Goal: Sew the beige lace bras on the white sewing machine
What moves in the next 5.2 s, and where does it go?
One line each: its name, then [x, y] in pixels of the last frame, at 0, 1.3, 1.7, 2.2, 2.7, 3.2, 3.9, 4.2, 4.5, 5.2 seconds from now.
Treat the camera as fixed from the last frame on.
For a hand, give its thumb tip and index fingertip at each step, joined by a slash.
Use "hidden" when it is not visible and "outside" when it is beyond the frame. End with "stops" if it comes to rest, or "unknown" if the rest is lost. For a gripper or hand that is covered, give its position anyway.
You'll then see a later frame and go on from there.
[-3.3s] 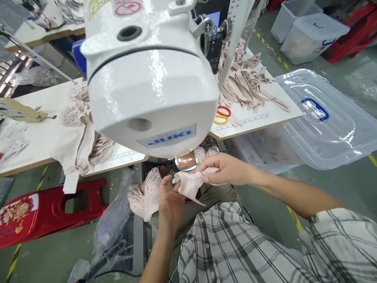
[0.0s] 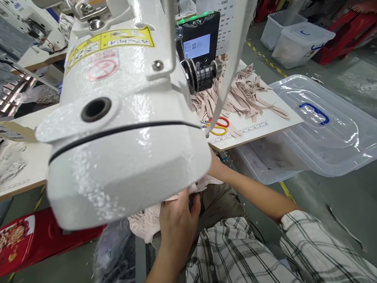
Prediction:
beige lace bra piece: [191, 189] [220, 211] [197, 209] [189, 202] [194, 195] [175, 209] [180, 207] [177, 206] stops
red and yellow scissors: [217, 126] [217, 126] [217, 126] [217, 126] [217, 126] [224, 153] [203, 216] [210, 217] [199, 221] [205, 210]
left hand: [192, 193]/[186, 174] [210, 248]/[215, 226] [199, 203]/[200, 221] [192, 203]/[197, 214] [189, 194]/[190, 205] [175, 203]/[180, 210] [181, 201]/[184, 212] [175, 205]/[176, 215] [172, 204]/[175, 214] [168, 205]/[174, 214]
right hand: [182, 155]/[178, 148] [215, 210]/[213, 213] [202, 203]/[204, 206] [196, 203]/[193, 195] [202, 176]/[197, 177] [221, 144]/[219, 140] [214, 211]/[207, 204] [224, 215]/[213, 204] [216, 222]/[205, 207] [216, 204]/[208, 197]

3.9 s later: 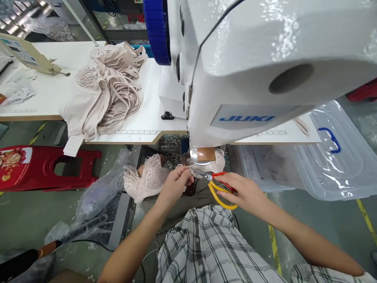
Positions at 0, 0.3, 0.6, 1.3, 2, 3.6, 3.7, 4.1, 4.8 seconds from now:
beige lace bra piece: [190, 175] [188, 173] [189, 173] [187, 173] [203, 184] hidden hidden hidden [182, 161]
red and yellow scissors: [217, 185] [224, 187] [212, 188] [222, 182] hidden hidden hidden hidden [250, 117]
left hand: [193, 169]/[192, 180] [187, 170]/[185, 180] [186, 169]/[182, 179] [181, 169]/[182, 179] [197, 178]/[197, 189] [205, 171]/[203, 149] [205, 171]/[203, 149] [205, 171]/[202, 151] [201, 171]/[200, 152]
right hand: [219, 188]/[213, 181] [227, 194]/[220, 182] [217, 197]/[210, 183] [223, 183]/[216, 175] [209, 177]/[205, 178] unknown

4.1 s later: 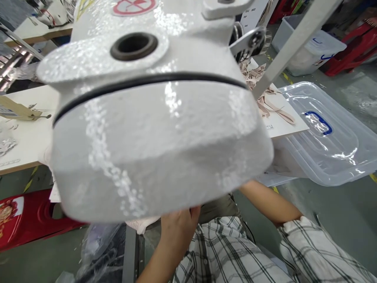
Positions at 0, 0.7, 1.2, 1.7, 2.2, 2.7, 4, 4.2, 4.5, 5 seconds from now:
beige lace bra piece: hidden [167, 191] [174, 188] [182, 186] [200, 196] [219, 202] [203, 229] [228, 228] [225, 172] hidden
beige lace bra piece: [141, 225] [141, 225] [141, 225] [141, 225] [141, 225] [141, 225] [141, 225] [141, 225] [141, 225] [137, 210]
left hand: [194, 194]/[187, 173] [190, 195]/[185, 176] [194, 194]/[191, 173] [201, 194]/[175, 177] [222, 219]/[207, 202] [214, 228]/[217, 209] unknown

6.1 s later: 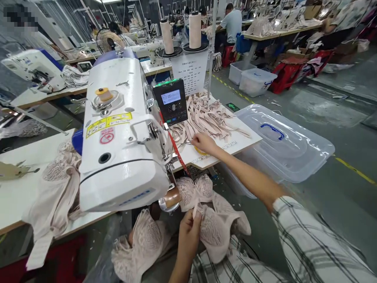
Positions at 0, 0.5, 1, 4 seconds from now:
beige lace bra piece: [217, 228] [215, 229] [207, 235] [183, 226]
beige bra strap: hidden [181, 137] [198, 171] hidden
left hand: [199, 212]/[203, 217] [202, 214]/[204, 223] [191, 217]/[195, 215] [170, 206]/[175, 197]
right hand: [191, 144]/[193, 146] [181, 133]/[182, 136] [190, 166]/[192, 168] [170, 178]/[175, 178]

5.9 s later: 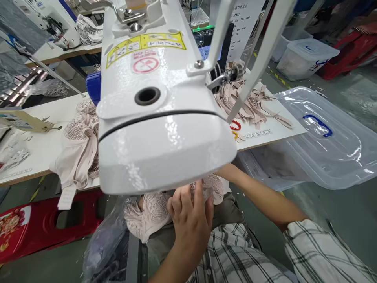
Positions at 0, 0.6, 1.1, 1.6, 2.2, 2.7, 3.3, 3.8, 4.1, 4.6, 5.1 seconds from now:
beige lace bra piece: [203, 191] [209, 189] [214, 187] [201, 196] [200, 196] [209, 211] [216, 208] [208, 203] [211, 204] [213, 208] [214, 210]
beige bra strap: hidden hidden hidden hidden hidden [193, 179] [244, 169] [227, 182] [202, 201] [207, 208] [208, 207]
left hand: [206, 195]/[200, 179] [205, 196]/[200, 176] [196, 193]/[188, 177] [176, 185]/[175, 182] [181, 183]/[176, 184] [200, 195]/[198, 193] [189, 213]/[185, 217] [173, 192]/[176, 190] [199, 207]/[200, 198] [200, 209]/[197, 219] [199, 213]/[199, 223]

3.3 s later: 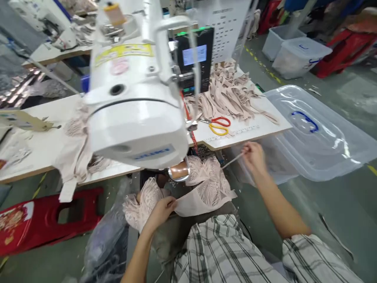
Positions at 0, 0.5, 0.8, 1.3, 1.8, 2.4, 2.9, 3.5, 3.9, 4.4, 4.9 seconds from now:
beige lace bra piece: [205, 197] [196, 191] [198, 191] [200, 194] [200, 196] [194, 205] [202, 197] [197, 194] [194, 198] [192, 200] [192, 201]
beige bra strap: [231, 162] [212, 171] [191, 189] [194, 194] [194, 194] [185, 201] [183, 198] [183, 197] [185, 185] [186, 186] [189, 188]
left hand: [180, 202]/[178, 206] [166, 183]/[169, 182] [187, 193]/[189, 186] [187, 195]/[186, 204] [187, 198]/[186, 207] [180, 199]/[184, 198] [179, 196]/[182, 200] [179, 191]/[182, 195] [178, 191]/[183, 191] [179, 193]/[184, 192] [181, 190]/[186, 187]
right hand: [237, 143]/[243, 146] [212, 161]/[218, 161] [191, 191]/[193, 190] [191, 200]/[189, 199] [190, 200]/[191, 201] [189, 208]/[188, 211] [186, 202]/[186, 207] [185, 199]/[181, 201] [186, 183]/[185, 188] [186, 189]/[191, 195] [188, 192]/[189, 199]

